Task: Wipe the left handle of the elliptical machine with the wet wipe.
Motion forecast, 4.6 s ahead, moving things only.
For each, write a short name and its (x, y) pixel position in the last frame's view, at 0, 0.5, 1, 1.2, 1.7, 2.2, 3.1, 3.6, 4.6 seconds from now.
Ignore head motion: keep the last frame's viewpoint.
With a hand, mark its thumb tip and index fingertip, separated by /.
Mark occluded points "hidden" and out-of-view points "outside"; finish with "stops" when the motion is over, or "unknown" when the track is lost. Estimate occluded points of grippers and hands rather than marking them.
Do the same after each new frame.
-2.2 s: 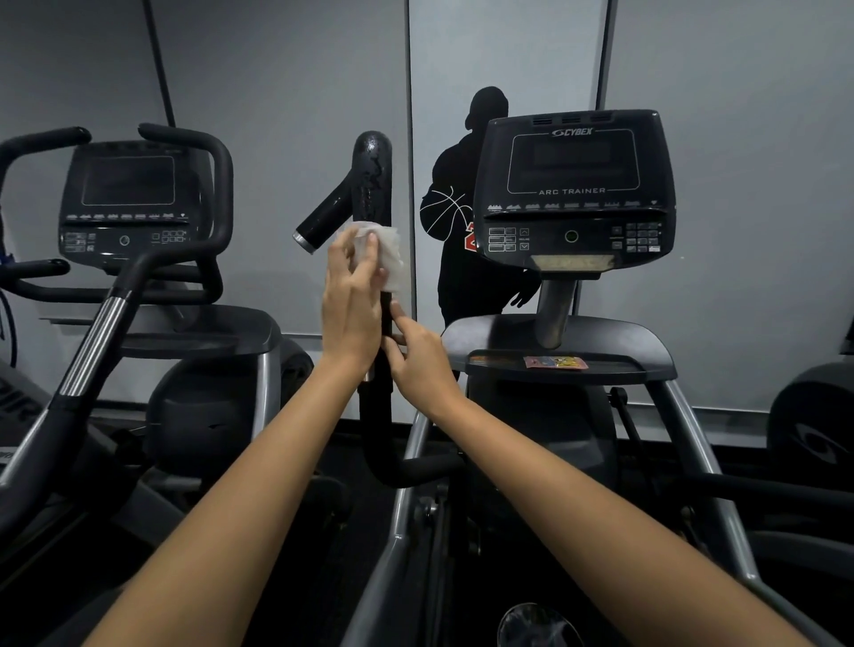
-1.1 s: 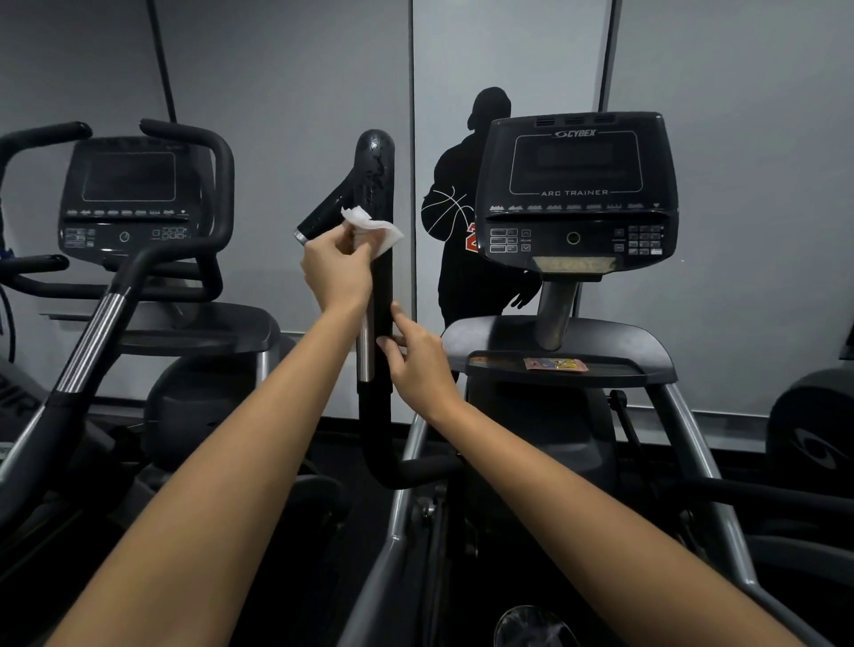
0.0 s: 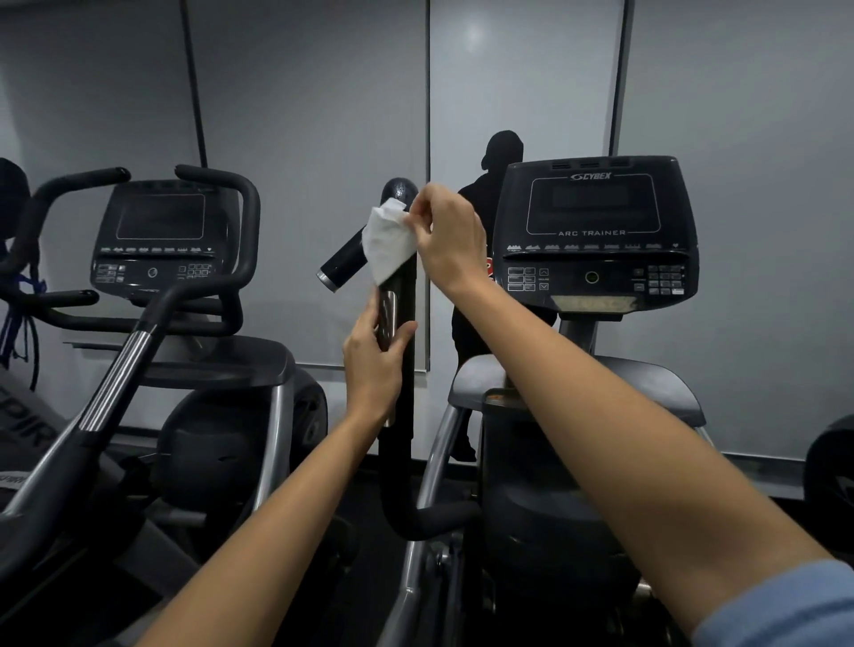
white wet wipe: (388, 240) (380, 239) (382, 224) (379, 243) (388, 248) (369, 250) (398, 236) (413, 221) (381, 194)
right hand: (414, 211)/(418, 215) (386, 265)/(386, 240) (405, 250)/(391, 232) (412, 272)/(398, 269) (416, 277)/(402, 268) (405, 251)/(396, 260) (425, 252)/(408, 252) (429, 242)/(413, 236) (413, 200)/(397, 197)

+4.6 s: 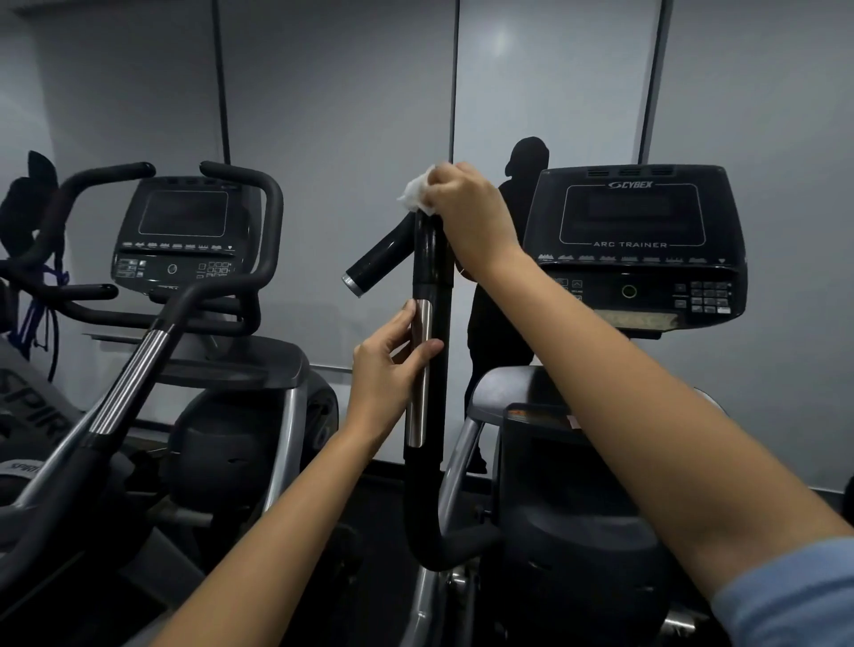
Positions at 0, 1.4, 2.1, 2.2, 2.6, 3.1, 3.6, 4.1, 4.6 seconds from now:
white wet wipe: (419, 195) (422, 191) (453, 178) (437, 192) (417, 175) (447, 178) (442, 173) (433, 170) (428, 174)
left hand: (440, 344)/(415, 298) (437, 314)/(417, 284) (413, 254)/(396, 233) (417, 223)/(392, 197) (405, 183)/(410, 185) (433, 181)/(445, 178) (417, 176)/(428, 182) (402, 181)/(401, 193) (396, 194)/(400, 203)
right hand: (454, 202)/(435, 199) (454, 201)/(435, 203) (471, 171)/(465, 175) (455, 183)/(459, 187) (471, 204)/(464, 195) (450, 223)/(453, 207) (436, 229)/(445, 219) stops

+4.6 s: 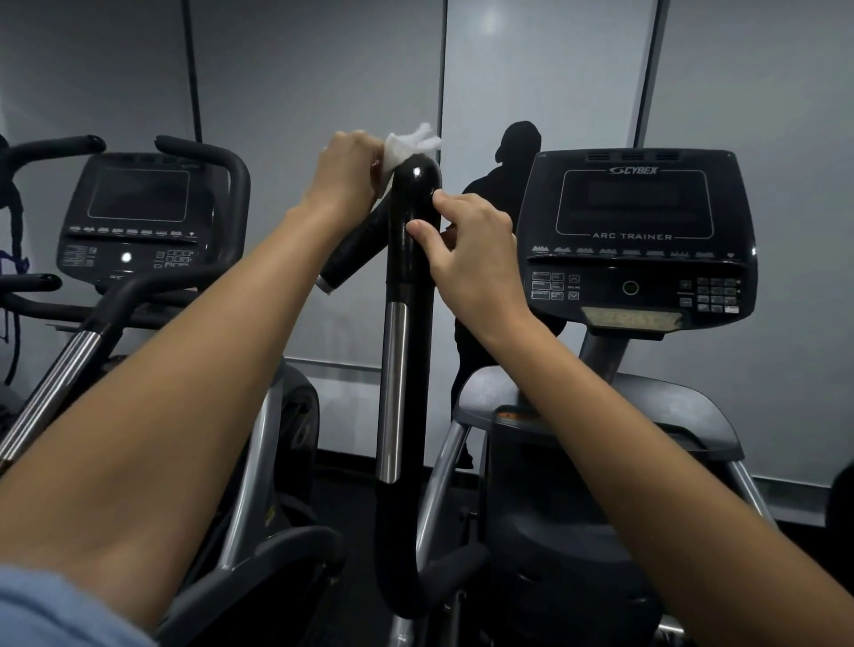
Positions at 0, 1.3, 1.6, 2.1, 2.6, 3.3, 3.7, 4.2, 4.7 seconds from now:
white wet wipe: (407, 148) (370, 238) (340, 256) (369, 247) (380, 199) (382, 210) (362, 297) (364, 271) (371, 218)
left hand: (369, 172)/(374, 183) (343, 263)/(353, 235) (304, 272)/(315, 259) (335, 267)/(358, 228) (379, 211)/(370, 223) (382, 227)/(382, 222) (313, 314)/(340, 295) (322, 290)/(344, 273) (383, 217)/(356, 229)

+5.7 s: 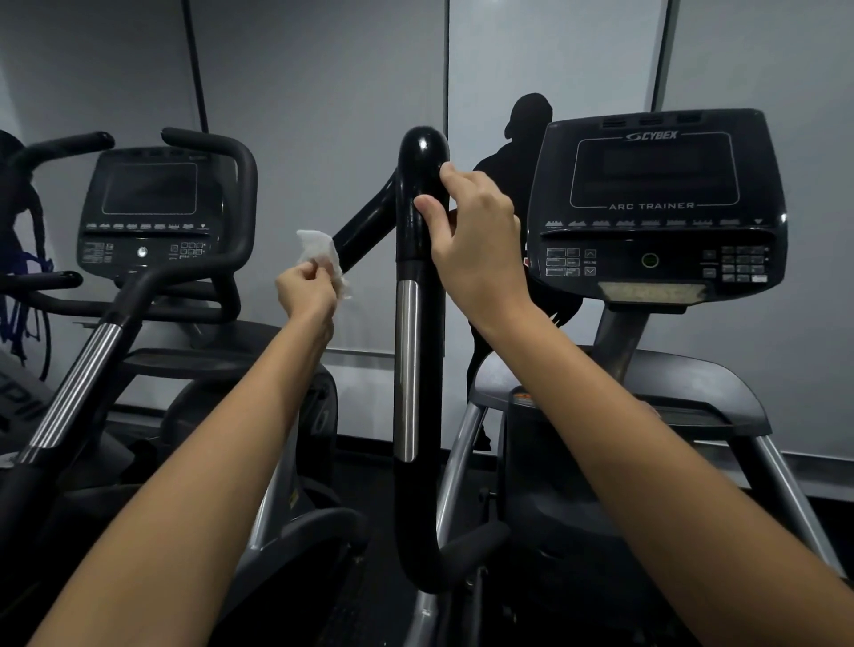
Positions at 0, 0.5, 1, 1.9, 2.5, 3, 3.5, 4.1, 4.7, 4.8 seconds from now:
white wet wipe: (322, 257) (315, 244) (347, 212) (384, 178) (382, 205) (350, 166) (403, 122) (409, 144) (433, 145) (433, 143)
left hand: (326, 263)/(338, 268) (315, 254)/(327, 266) (335, 223)/(346, 223) (383, 200)/(384, 213) (384, 232)/(390, 217) (349, 185)/(356, 192) (399, 141)/(420, 144) (410, 149)/(391, 130) (432, 251)/(397, 193) (435, 259)/(396, 195)
right hand: (422, 190)/(434, 170) (422, 191)/(436, 166) (423, 190)/(437, 165) (423, 193)/(442, 160) (421, 191)/(441, 156) (422, 192)/(442, 157) (421, 189)/(443, 154) (410, 148)/(409, 147) (429, 140)/(426, 155) (436, 137)/(423, 142)

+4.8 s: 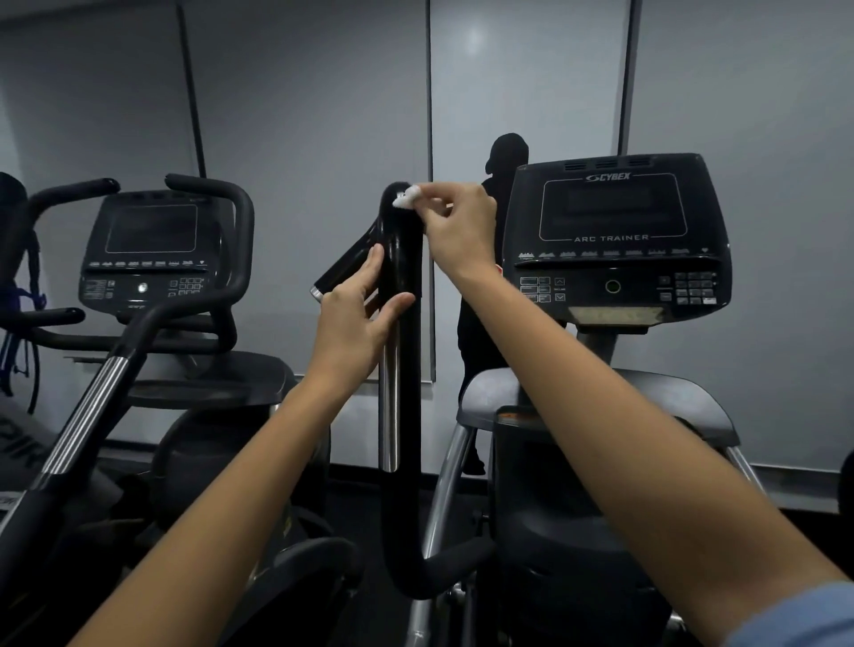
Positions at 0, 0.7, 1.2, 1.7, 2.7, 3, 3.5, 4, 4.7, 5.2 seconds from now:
white wet wipe: (407, 199) (399, 195) (402, 231) (387, 265) (390, 307) (392, 308) (392, 309) (380, 343) (391, 349) (387, 328)
left hand: (412, 294)/(378, 240) (409, 295)/(377, 242) (408, 401)/(376, 354) (408, 402)/(379, 358) (410, 403)/(384, 361) (413, 462)/(370, 406) (409, 484)/(376, 433) (409, 485)/(377, 434) (405, 509)/(375, 460) (405, 512)/(375, 461)
right hand: (410, 193)/(399, 198) (412, 184)/(396, 192) (407, 244)/(401, 240) (419, 283)/(384, 251) (427, 342)/(407, 324) (428, 340)/(409, 329) (429, 348)/(406, 320) (417, 382)/(397, 364) (410, 405)/(404, 339) (388, 379)/(398, 318)

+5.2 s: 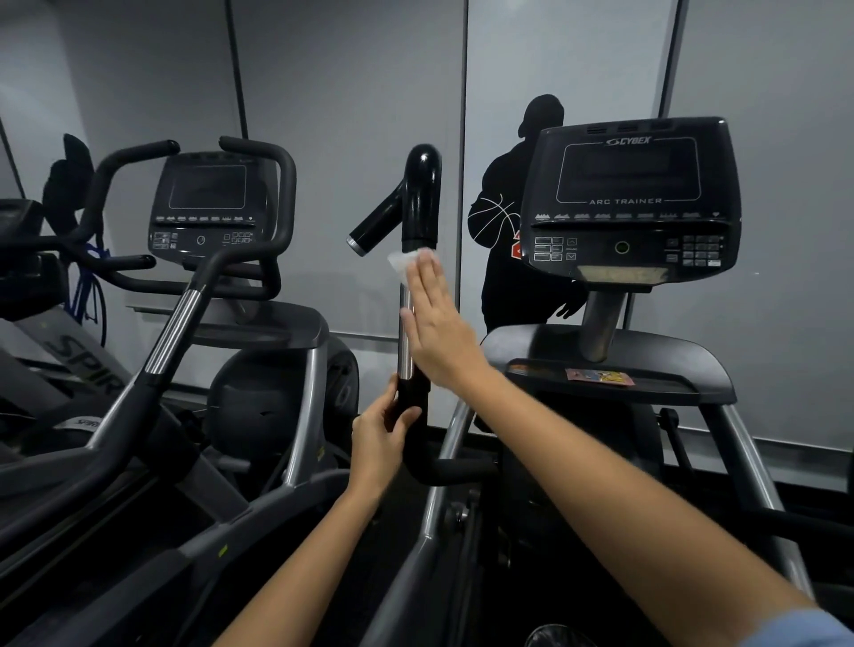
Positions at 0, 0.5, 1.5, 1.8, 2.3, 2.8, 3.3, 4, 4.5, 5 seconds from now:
white wet wipe: (407, 264) (393, 305) (399, 273) (401, 263) (439, 256) (438, 311) (435, 376) (408, 434) (425, 410) hidden
left hand: (416, 410)/(395, 373) (417, 408)/(397, 379) (418, 408)/(399, 382) (416, 409)/(397, 377) (417, 409)/(395, 379) (417, 411)/(396, 380) (396, 355)/(389, 340) (414, 347)/(399, 321) stops
right hand: (406, 305)/(416, 257) (411, 342)/(407, 301) (388, 375)/(404, 343) (404, 314)/(409, 265) (412, 280)/(440, 255) (421, 317)/(435, 309) (404, 389)/(439, 360) (390, 488)/(412, 426) (386, 451)/(429, 401) (405, 412)/(419, 382)

